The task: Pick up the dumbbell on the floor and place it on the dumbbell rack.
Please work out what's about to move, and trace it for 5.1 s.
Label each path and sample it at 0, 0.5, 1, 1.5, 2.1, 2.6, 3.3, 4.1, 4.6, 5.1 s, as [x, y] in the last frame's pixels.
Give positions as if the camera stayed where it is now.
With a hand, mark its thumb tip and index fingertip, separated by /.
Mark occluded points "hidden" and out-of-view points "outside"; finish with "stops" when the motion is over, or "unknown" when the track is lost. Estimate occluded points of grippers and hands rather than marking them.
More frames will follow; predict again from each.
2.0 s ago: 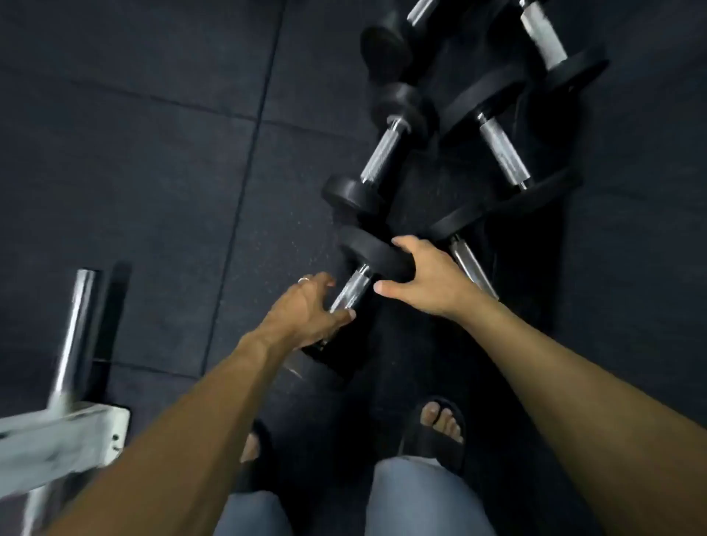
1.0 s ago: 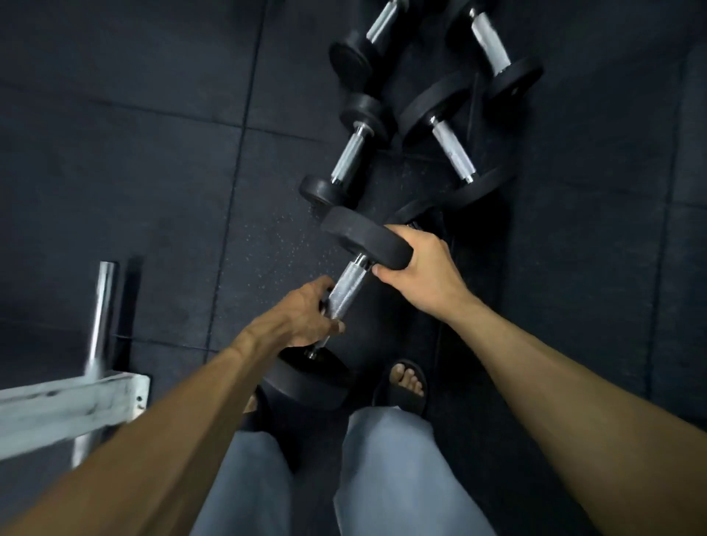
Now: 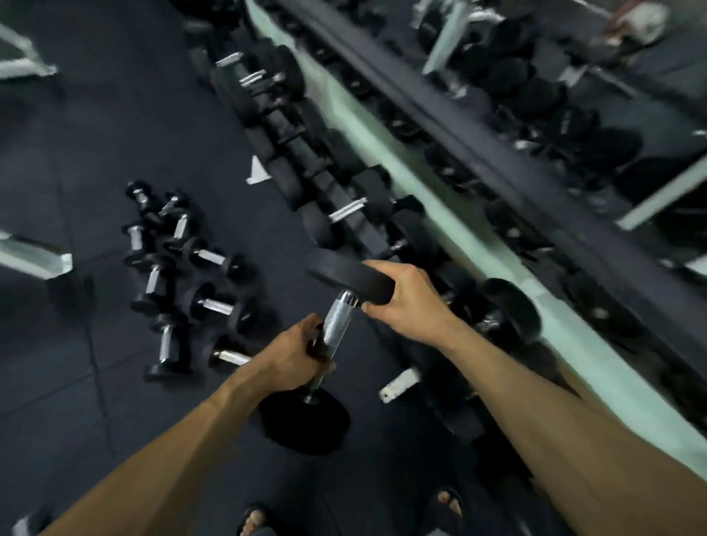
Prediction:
large black dumbbell with chrome handle: [333, 334] [705, 345] outside outside outside stops
medium black dumbbell with chrome handle: [234, 358] [234, 358] [234, 358] [234, 358] [234, 358] [234, 358] [234, 358] [234, 358] [233, 357] [208, 355]
left hand: [333, 368]/[327, 340] [673, 379]/[669, 351] outside outside outside [447, 300]/[421, 271] [152, 361]/[133, 349] [232, 359]/[224, 367] [252, 357]/[236, 359] [229, 364]/[208, 357]
right hand: [364, 309]/[354, 270] outside outside outside outside [500, 220]/[488, 174] [192, 274]/[181, 248] [213, 343]/[199, 336] [215, 354]/[207, 351] [194, 338]/[187, 334]

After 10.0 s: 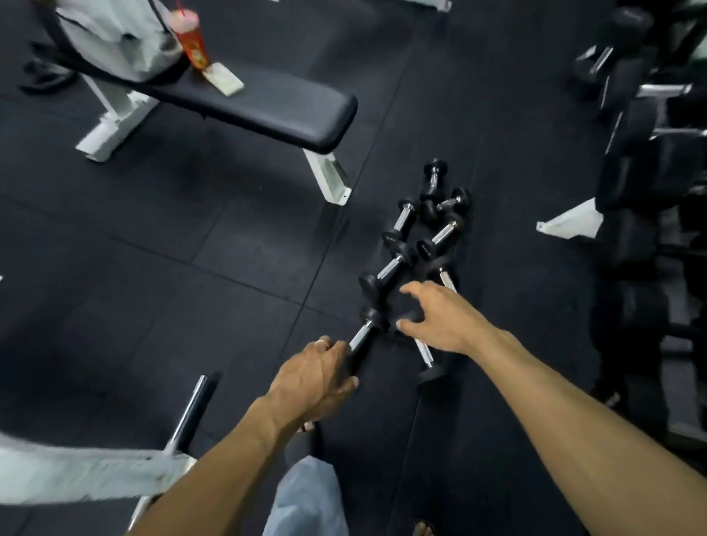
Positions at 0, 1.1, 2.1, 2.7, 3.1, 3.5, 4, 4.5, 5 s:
small black dumbbell with chrome handle: [359, 337] [359, 334] [392, 307] outside outside hidden hidden hidden hidden
left hand: [358, 373]/[347, 346] [348, 349]/[354, 332] [377, 337]/[384, 303] [588, 473]/[638, 404] outside outside outside outside outside
right hand: [397, 321]/[401, 285] [370, 324]/[369, 305] [416, 287]/[409, 266] outside outside unknown

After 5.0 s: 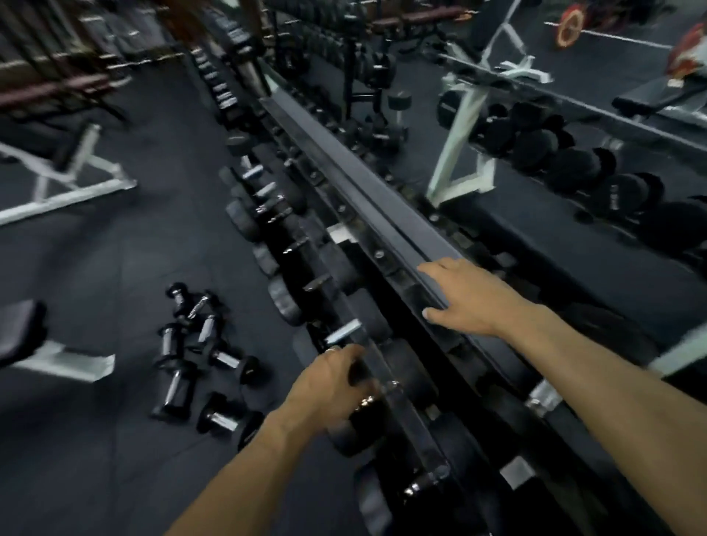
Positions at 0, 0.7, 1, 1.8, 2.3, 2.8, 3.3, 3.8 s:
large black dumbbell with chrome handle: [225, 422] [225, 422] [225, 422] [225, 422] [226, 418] [212, 421] [158, 374] [183, 294]
left hand: [377, 379]/[365, 347] [86, 461]/[83, 441] [112, 433]/[106, 426] [220, 422]/[211, 429] [242, 418]/[233, 417] [227, 426]/[218, 420] [174, 386]/[171, 375] [200, 317]/[200, 299]
right hand: [419, 308]/[416, 261] [128, 392]/[123, 356] [134, 378]/[125, 356] [208, 408]/[197, 397] [211, 412]/[207, 404] [205, 406]/[202, 398] [158, 352]/[156, 338] [194, 262]/[199, 240]

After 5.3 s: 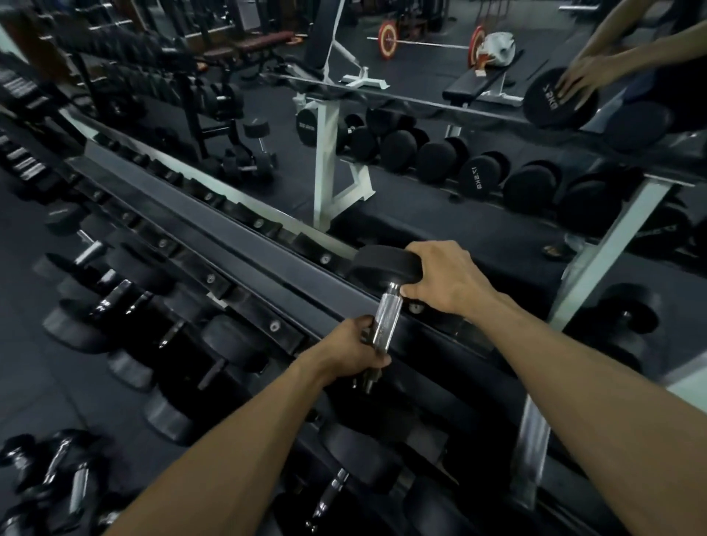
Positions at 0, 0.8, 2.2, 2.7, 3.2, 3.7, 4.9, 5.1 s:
left hand: [387, 360]/[384, 336] [347, 329]/[336, 320] outside outside outside outside outside outside
right hand: [400, 290]/[403, 269] [359, 263]/[370, 226] outside outside outside outside outside outside

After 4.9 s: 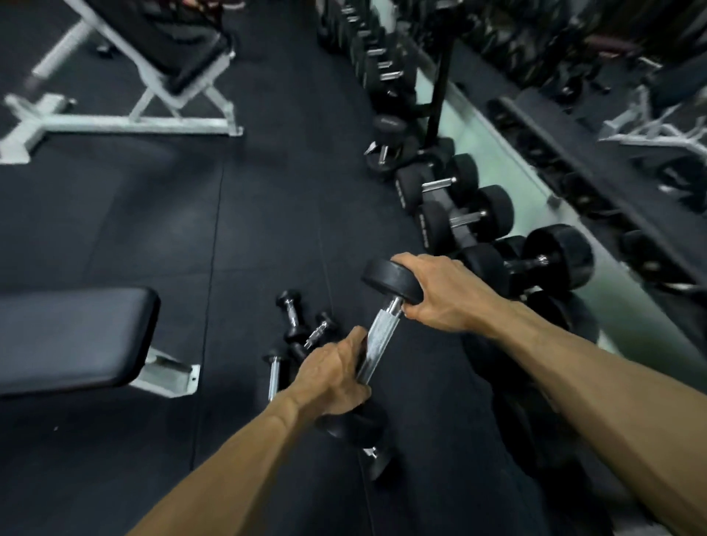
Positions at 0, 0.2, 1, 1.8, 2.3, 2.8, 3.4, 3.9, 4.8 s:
small black dumbbell with chrome handle: [377, 345] [483, 366] outside outside outside hidden hidden hidden hidden
left hand: [365, 385]/[363, 345] [466, 417]/[458, 367] outside outside outside [625, 449]/[578, 410] [398, 436]/[374, 425] [363, 435]/[351, 436] [377, 447]/[358, 444]
right hand: [393, 307]/[388, 268] [503, 329]/[498, 289] outside outside outside [673, 349]/[639, 301] [400, 383]/[383, 356] [350, 403]/[337, 389] [342, 421]/[334, 410]

